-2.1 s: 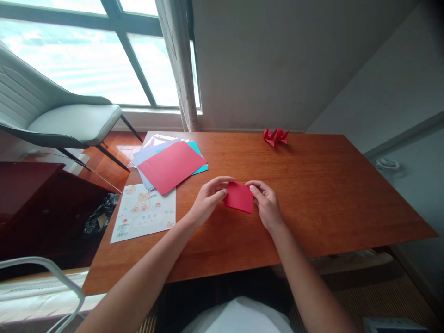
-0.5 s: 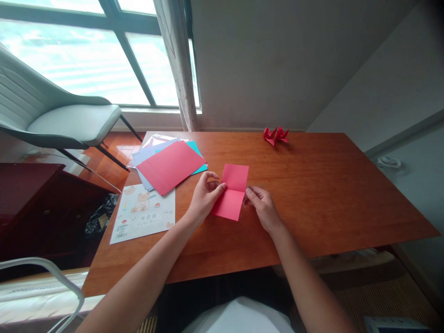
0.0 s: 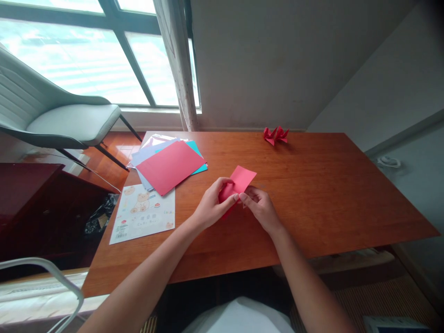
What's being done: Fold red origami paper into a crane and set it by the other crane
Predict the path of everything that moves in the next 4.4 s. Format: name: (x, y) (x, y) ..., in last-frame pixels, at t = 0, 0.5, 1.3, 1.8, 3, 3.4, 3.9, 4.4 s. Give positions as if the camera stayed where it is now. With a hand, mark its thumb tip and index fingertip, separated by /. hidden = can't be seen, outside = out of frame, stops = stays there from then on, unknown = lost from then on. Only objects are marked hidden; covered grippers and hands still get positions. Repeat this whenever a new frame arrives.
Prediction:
small red origami paper: (238, 185) (237, 188) (237, 186) (228, 181) (236, 191) (242, 197) (234, 194) (230, 190)
left hand: (238, 195)/(235, 186) (243, 204)/(240, 183) (240, 198)/(238, 182) unknown
right hand: (240, 194)/(237, 193) (239, 196)/(238, 193) (239, 194)/(238, 193) (248, 188)/(245, 188) (247, 189)/(243, 188) (239, 198)/(241, 201) (249, 186)/(246, 185) (249, 188)/(246, 185)

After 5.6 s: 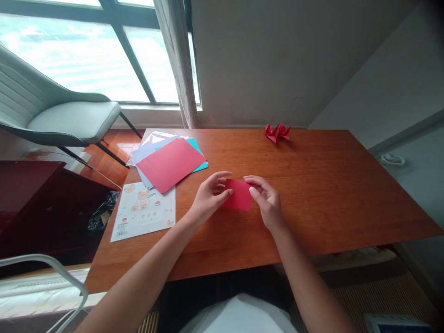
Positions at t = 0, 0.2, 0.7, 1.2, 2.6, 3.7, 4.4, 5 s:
small red origami paper: (237, 194) (235, 186) (240, 187) (245, 184) (240, 190) (240, 191) (236, 199) (234, 197)
left hand: (236, 191)/(233, 176) (233, 186)/(229, 180) (239, 189)/(238, 194) (235, 186)/(237, 180) (231, 185)/(236, 188) (232, 186)/(234, 182) (227, 186)/(230, 184) (227, 181)/(231, 182)
right hand: (252, 189)/(247, 181) (242, 189)/(241, 187) (250, 189)/(247, 183) (254, 181)/(251, 181) (249, 186)/(247, 177) (247, 188)/(247, 177) stops

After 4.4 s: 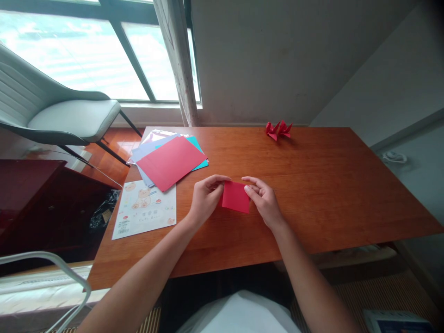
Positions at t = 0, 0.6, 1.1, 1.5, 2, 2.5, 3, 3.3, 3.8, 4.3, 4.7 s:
small red origami paper: (237, 197) (234, 195) (237, 191) (229, 192) (235, 191) (242, 186) stops
left hand: (227, 183)/(231, 182) (228, 179)/(231, 180) (234, 182)/(237, 188) (232, 181)/(236, 189) (236, 186)/(237, 186) (243, 194)/(240, 186) (241, 191)/(238, 186) (242, 192)/(239, 188) (238, 187)/(238, 188) stops
right hand: (245, 188)/(242, 180) (246, 187)/(245, 187) (245, 189)/(242, 183) (239, 200)/(228, 190) (246, 195)/(235, 186) (244, 189)/(243, 182) (242, 189)/(244, 186) stops

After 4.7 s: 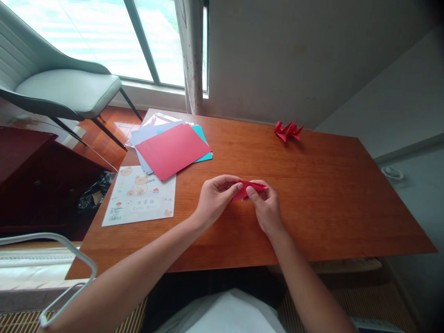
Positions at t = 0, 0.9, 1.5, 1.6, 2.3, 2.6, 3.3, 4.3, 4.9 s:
right hand: (247, 189)/(248, 186) (248, 187)/(249, 187) (248, 188)/(249, 186) (248, 188)/(248, 187) (247, 188)/(248, 188) (246, 188)/(248, 189) (247, 189)/(249, 187) (259, 181)/(256, 184) (250, 183)/(248, 187)

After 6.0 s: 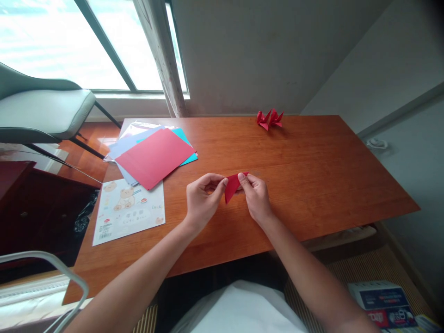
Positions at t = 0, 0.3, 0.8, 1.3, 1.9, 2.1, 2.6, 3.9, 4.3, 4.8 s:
small red origami paper: (233, 185) (231, 185) (227, 179) (224, 175) (231, 182) (229, 195) (230, 191) (246, 188) (232, 180) (232, 182)
left hand: (229, 182)/(226, 183) (227, 180)/(225, 183) (223, 177)/(220, 178) (219, 173)/(217, 175) (239, 191)/(236, 190) (235, 189)/(228, 192) (228, 184)/(223, 192) (240, 193)/(235, 201) (229, 179)/(231, 183) (237, 192)/(232, 176)
right hand: (240, 174)/(232, 181) (236, 176)/(229, 182) (225, 185)/(220, 188) (219, 190)/(217, 192) (238, 179)/(236, 181) (231, 187)/(232, 192) (237, 179)/(240, 184) (254, 168)/(255, 187) (240, 178)/(237, 187) (241, 178)/(240, 185)

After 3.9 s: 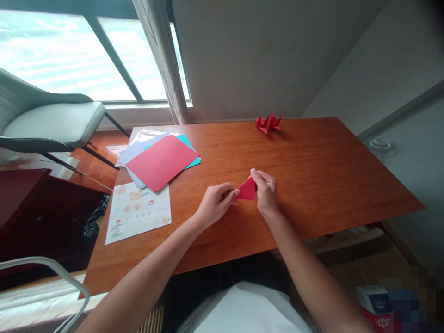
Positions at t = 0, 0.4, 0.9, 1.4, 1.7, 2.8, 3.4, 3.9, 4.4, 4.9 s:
small red origami paper: (247, 189) (234, 180) (233, 183) (231, 181) (227, 184) (228, 178) (231, 181) (229, 183) (229, 179) (231, 179)
left hand: (241, 193)/(237, 201) (230, 180)/(232, 184) (238, 192)/(233, 178) (227, 181)/(229, 184) (222, 174)/(227, 183) (225, 179)/(215, 164) (235, 194)/(231, 168) (234, 192)/(230, 171) (234, 187)/(229, 172) (232, 185)/(229, 172)
right hand: (254, 169)/(255, 187) (240, 178)/(238, 187) (241, 179)/(241, 186) (242, 177)/(238, 186) (237, 183)/(234, 183) (238, 180)/(237, 185) (239, 180)/(237, 182) (238, 180)/(236, 179) (238, 180)/(236, 177) (233, 188)/(232, 177)

